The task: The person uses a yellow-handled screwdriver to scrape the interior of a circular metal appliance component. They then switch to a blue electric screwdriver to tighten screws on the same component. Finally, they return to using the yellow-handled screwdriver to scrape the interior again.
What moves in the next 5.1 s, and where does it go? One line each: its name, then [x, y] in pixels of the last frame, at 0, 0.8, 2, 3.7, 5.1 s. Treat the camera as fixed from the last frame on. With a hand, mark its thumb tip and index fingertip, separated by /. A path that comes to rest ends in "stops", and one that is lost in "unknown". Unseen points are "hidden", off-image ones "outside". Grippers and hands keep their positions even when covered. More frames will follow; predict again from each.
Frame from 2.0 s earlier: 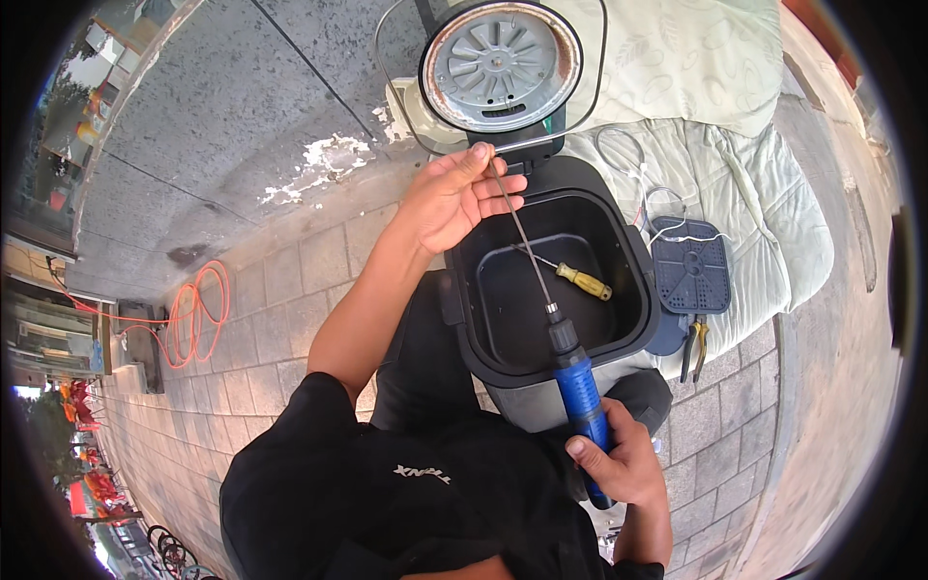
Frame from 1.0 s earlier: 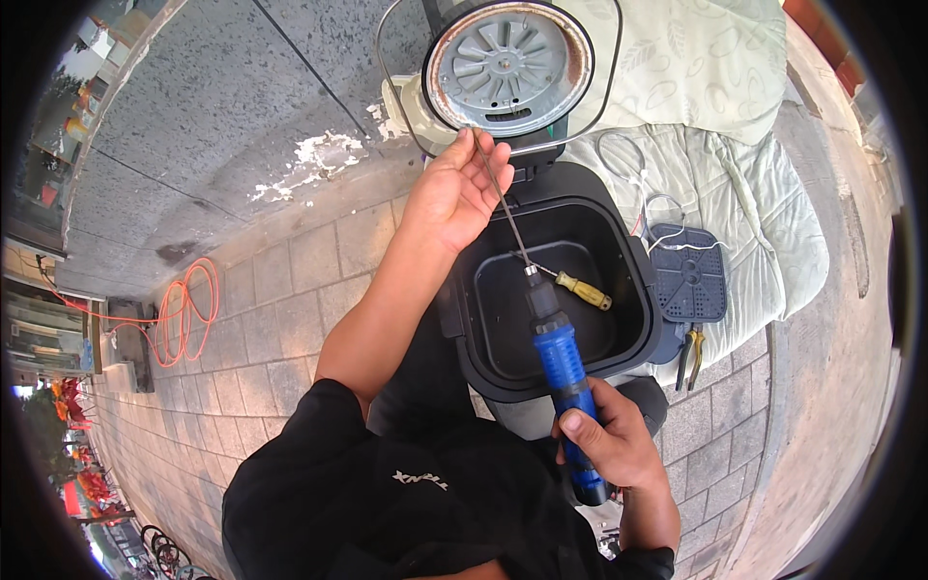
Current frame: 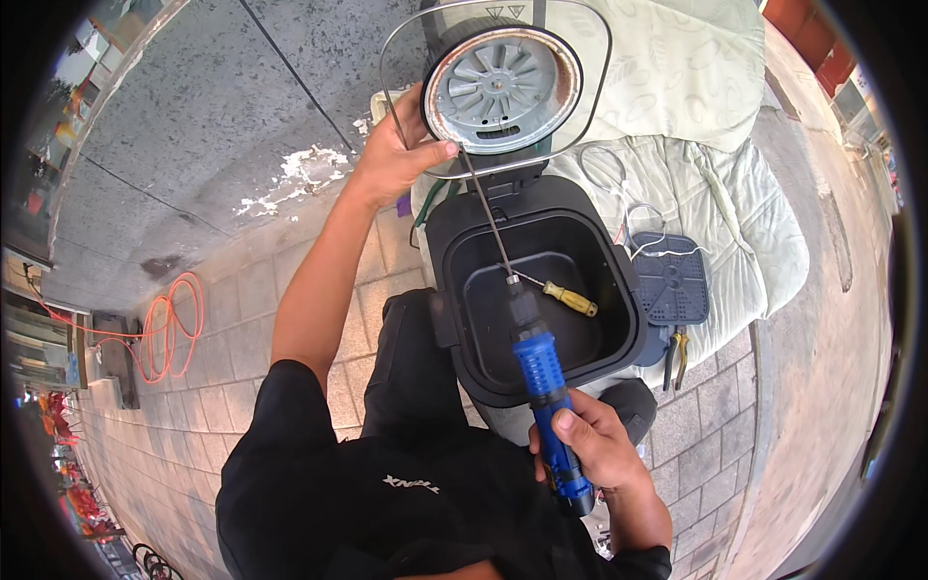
blue electric screwdriver: [538, 364] [597, 396] [626, 414] [584, 424] [611, 346]
left hand: [456, 147]/[437, 85] [403, 151]/[382, 121] [501, 315]/[504, 307] [517, 188]/[522, 165] [540, 132]/[551, 142]
right hand: [562, 413]/[536, 413] [598, 468]/[588, 429] [621, 484]/[609, 440] [588, 486]/[580, 452] [606, 412]/[610, 389]

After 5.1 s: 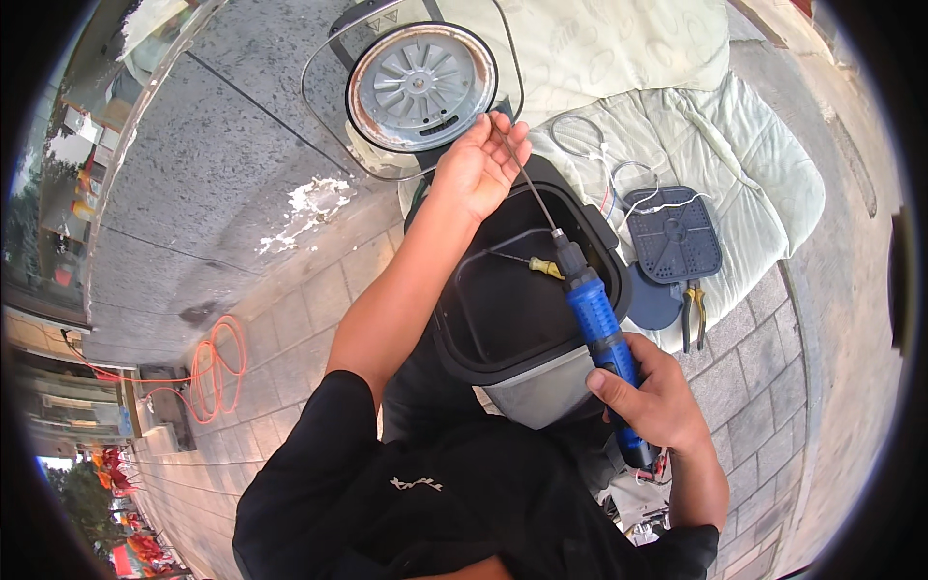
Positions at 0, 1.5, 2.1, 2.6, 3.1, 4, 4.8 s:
blue electric screwdriver: [592, 309] [594, 279] [603, 273] [607, 271] [608, 271] [647, 344] [642, 367]
left hand: [485, 116]/[497, 122] [481, 110]/[496, 113] [359, 155]/[300, 135] [393, 127]/[359, 78] [391, 130]/[361, 81] [462, 213]/[458, 204] [454, 275]/[453, 272]
right hand: [591, 379]/[604, 356] [606, 342]/[610, 342] [617, 338]/[628, 347] [618, 338]/[632, 341] [620, 336]/[632, 339] [639, 418]/[649, 372] [636, 441]/[638, 392]

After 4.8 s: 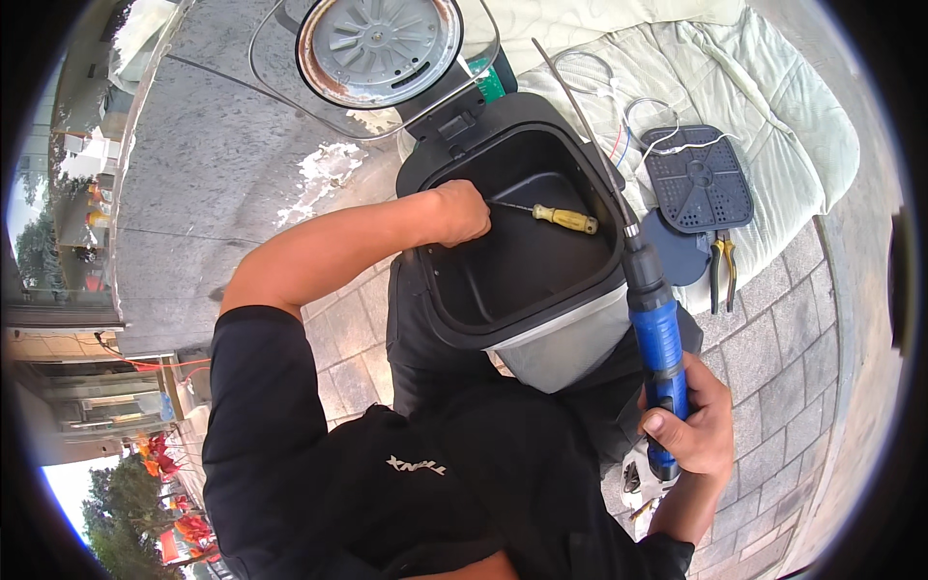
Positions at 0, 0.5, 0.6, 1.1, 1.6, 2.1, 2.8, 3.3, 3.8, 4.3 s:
blue electric screwdriver: [655, 332] [581, 358] [563, 357] [552, 358] [550, 349] [509, 286] [486, 235] [485, 230] [477, 230] [475, 231]
left hand: [459, 229]/[459, 226] [394, 132]/[415, 138] [371, 129]/[388, 130] [343, 137]/[356, 133] [348, 134]/[363, 128] [339, 71]/[350, 67] [326, 51]/[331, 46] [328, 51]/[331, 44] [342, 63]/[364, 56] [344, 57]/[315, 14]
right hand: [642, 422]/[652, 360] [580, 439]/[588, 384] [568, 440]/[575, 384] [560, 441]/[568, 386] [562, 431]/[567, 382] [526, 374]/[530, 340] [511, 328]/[529, 316] [512, 325]/[530, 313] [501, 329]/[522, 316] [494, 336]/[525, 319]

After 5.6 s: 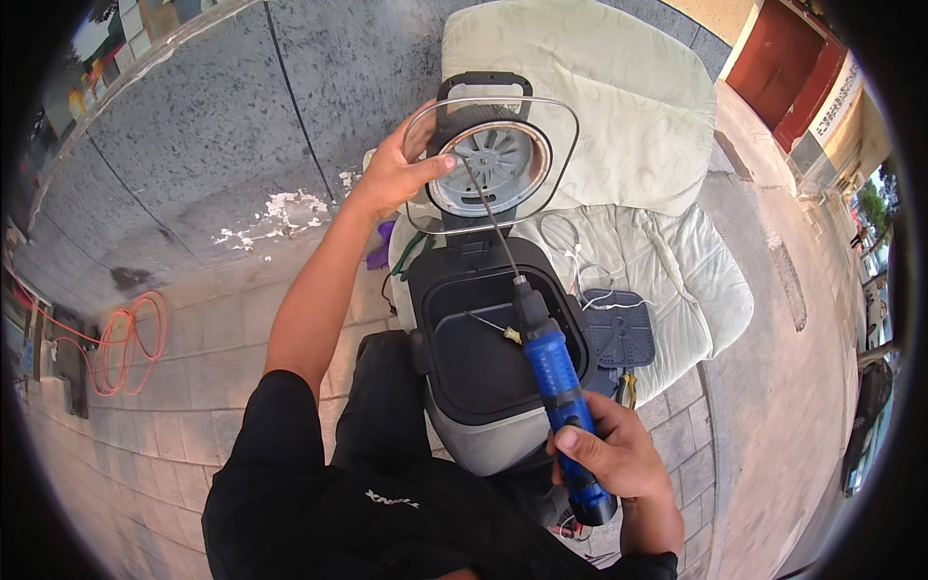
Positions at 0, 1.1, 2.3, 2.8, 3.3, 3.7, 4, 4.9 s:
blue electric screwdriver: [550, 364] [583, 316] [581, 316] [581, 314] [584, 314] [584, 321] [578, 378] [511, 446]
left hand: [456, 163]/[439, 108] [537, 102]/[519, 59] [531, 125]/[514, 79] [532, 125]/[513, 80] [536, 128]/[519, 87] [537, 126]/[517, 82] [546, 107]/[540, 49] [545, 363]/[552, 364]
right hand: [558, 433]/[551, 414] [597, 360]/[590, 368] [597, 358]/[591, 372] [597, 358]/[590, 371] [590, 367]/[608, 355] [588, 379]/[602, 363] [583, 432]/[591, 403] [501, 497]/[515, 470]

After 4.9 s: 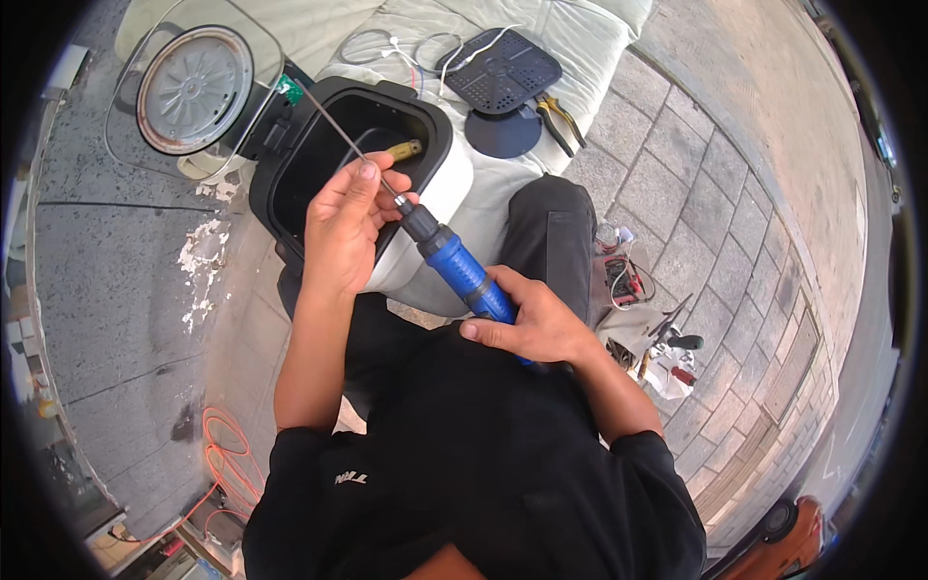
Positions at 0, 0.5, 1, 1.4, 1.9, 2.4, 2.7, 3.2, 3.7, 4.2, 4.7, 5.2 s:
blue electric screwdriver: [455, 265] [678, 284] [675, 187] [575, 33] [532, 24] stops
yellow-handled screwdriver: [397, 152] [397, 152] [397, 152] [397, 152] [397, 152] [388, 164] [353, 156] outside outside outside outside [277, 115]
left hand: [366, 168]/[390, 160] [381, 174]/[385, 158] [409, 209]/[409, 187] [421, 230]/[421, 201] [219, 245]/[203, 222] [155, 203]/[159, 178] [185, 169]/[181, 157] [175, 165]/[182, 154] [173, 170]/[176, 164] [174, 172]/[178, 165] [200, 152]/[166, 137] [204, 137]/[164, 134]
right hand: [466, 333]/[475, 287] [641, 306]/[658, 289] [650, 172]/[652, 179] [569, 47]/[589, 47] [530, 12]/outside [415, 167]/[416, 157] [372, 160]/[379, 144] [274, 11]/[279, 11] [267, 21]/[273, 28] [268, 22]/[274, 26] [298, 19]/[319, 19] [289, 124]/[293, 101]

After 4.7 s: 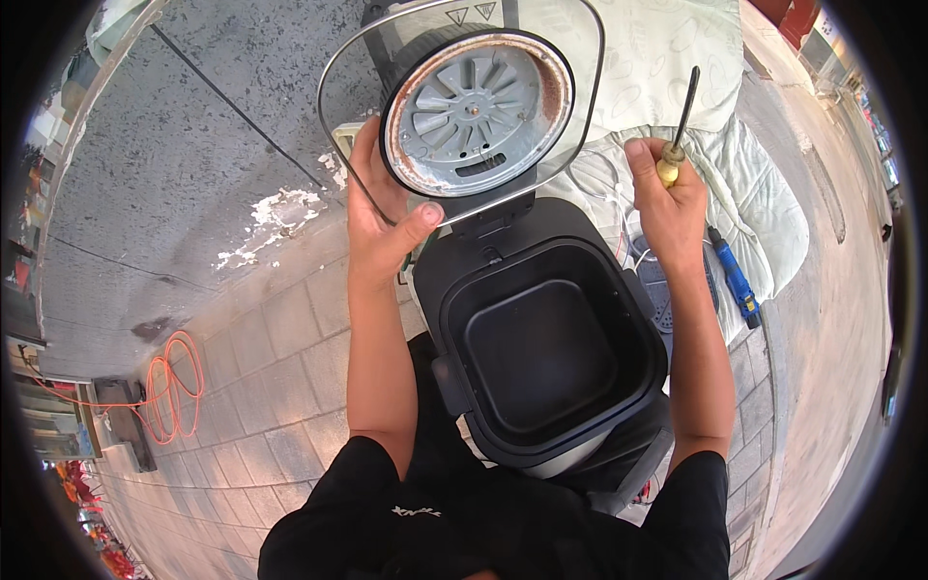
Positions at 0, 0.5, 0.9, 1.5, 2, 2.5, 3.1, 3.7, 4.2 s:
yellow-handled screwdriver: [671, 161] [550, 242] [544, 231] [532, 224] [532, 231] [534, 226] [539, 236] [514, 233] [523, 265]
glass air fryer lid with round metal housing: [473, 109] [470, 109] [472, 110] [476, 111] [478, 115] [474, 113] [481, 118] [454, 110] [443, 113]
left hand: [439, 204]/[382, 119] [446, 180]/[381, 111] [450, 186]/[390, 127] [447, 185]/[391, 127] [448, 185]/[395, 127] [448, 186]/[395, 125] [451, 188]/[394, 128] [419, 182]/[379, 139] [387, 159]/[369, 131]
right hand: [626, 148]/[628, 156] [562, 272]/[570, 237] [554, 264]/[562, 235] [543, 266]/[552, 223] [531, 266]/[551, 226] [538, 257]/[549, 223] [537, 260]/[551, 234] [518, 265]/[540, 239] [533, 322]/[561, 264]

